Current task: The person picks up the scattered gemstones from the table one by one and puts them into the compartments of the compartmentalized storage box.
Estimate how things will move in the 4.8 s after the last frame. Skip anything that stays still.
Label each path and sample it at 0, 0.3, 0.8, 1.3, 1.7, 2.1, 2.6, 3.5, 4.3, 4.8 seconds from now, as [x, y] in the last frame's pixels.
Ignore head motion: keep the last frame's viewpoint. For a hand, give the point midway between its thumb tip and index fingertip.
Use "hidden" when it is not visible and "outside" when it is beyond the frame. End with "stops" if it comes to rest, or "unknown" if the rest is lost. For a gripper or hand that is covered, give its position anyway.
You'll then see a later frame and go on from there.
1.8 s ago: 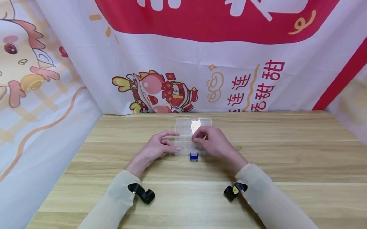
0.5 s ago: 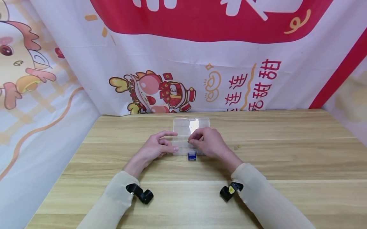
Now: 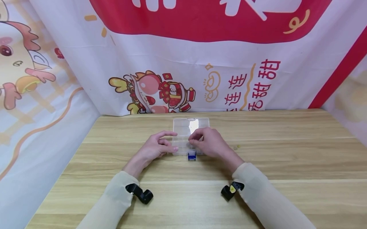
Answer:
right hand: [186, 142] [188, 139] [197, 132] [207, 138] [211, 138] [213, 140] [214, 144] [220, 146] [220, 144] [216, 143]

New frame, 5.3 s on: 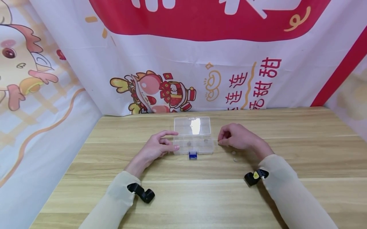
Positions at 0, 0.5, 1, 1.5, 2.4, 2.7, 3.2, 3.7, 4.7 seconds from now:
small clear gemstone: [218, 143] [218, 143] [218, 142] [217, 136] [204, 134] [202, 135] [195, 136] [186, 137] [180, 138]
right hand: [217, 143] [217, 142] [217, 141] [215, 137] [203, 136] [201, 136] [194, 137] [184, 138] [178, 138]

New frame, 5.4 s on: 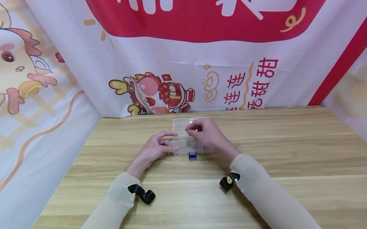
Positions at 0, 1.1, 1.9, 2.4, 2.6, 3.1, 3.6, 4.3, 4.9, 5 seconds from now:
small amber gemstone: [236, 145] [236, 145] [236, 146] [236, 145] [236, 144] [233, 133] [228, 129] [220, 131] [213, 135] [212, 135]
right hand: [184, 131] [232, 136] [234, 146] [234, 144] [233, 142] [231, 134] [226, 129] [218, 131] [212, 136] [211, 136]

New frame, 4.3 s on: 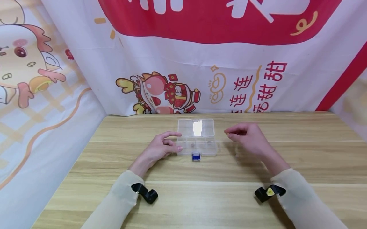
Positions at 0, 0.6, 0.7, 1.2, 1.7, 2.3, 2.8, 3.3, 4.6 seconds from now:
small amber gemstone: [225, 133] [218, 136] [218, 137] [214, 140] [213, 143] [212, 146] [212, 147] [212, 148] [212, 151]
right hand: [224, 133] [217, 138] [216, 138] [213, 141] [212, 144] [211, 146] [211, 147] [211, 147] [218, 141]

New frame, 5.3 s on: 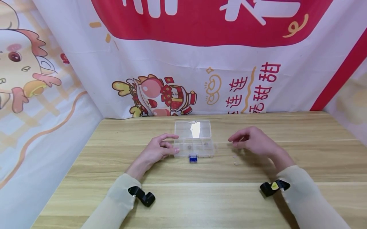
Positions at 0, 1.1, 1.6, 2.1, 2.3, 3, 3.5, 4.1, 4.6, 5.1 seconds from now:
small pale gemstone: [234, 151] [234, 151] [234, 150] [233, 148] [233, 148] [232, 146] [231, 145] [230, 145] [224, 142] [218, 142]
right hand: [228, 143] [231, 150] [230, 150] [230, 148] [229, 147] [229, 146] [228, 145] [227, 144] [221, 143] [216, 142]

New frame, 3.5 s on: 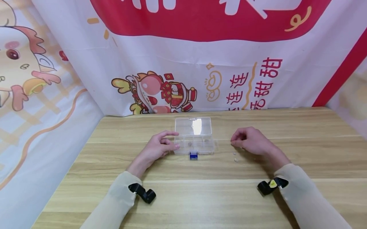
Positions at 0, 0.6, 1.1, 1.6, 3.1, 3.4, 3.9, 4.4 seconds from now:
small pale gemstone: [231, 142] [230, 142] [224, 139] [218, 139] [204, 145] [203, 146] stops
right hand: [228, 142] [228, 141] [222, 140] [216, 139] [202, 145] [201, 147] stops

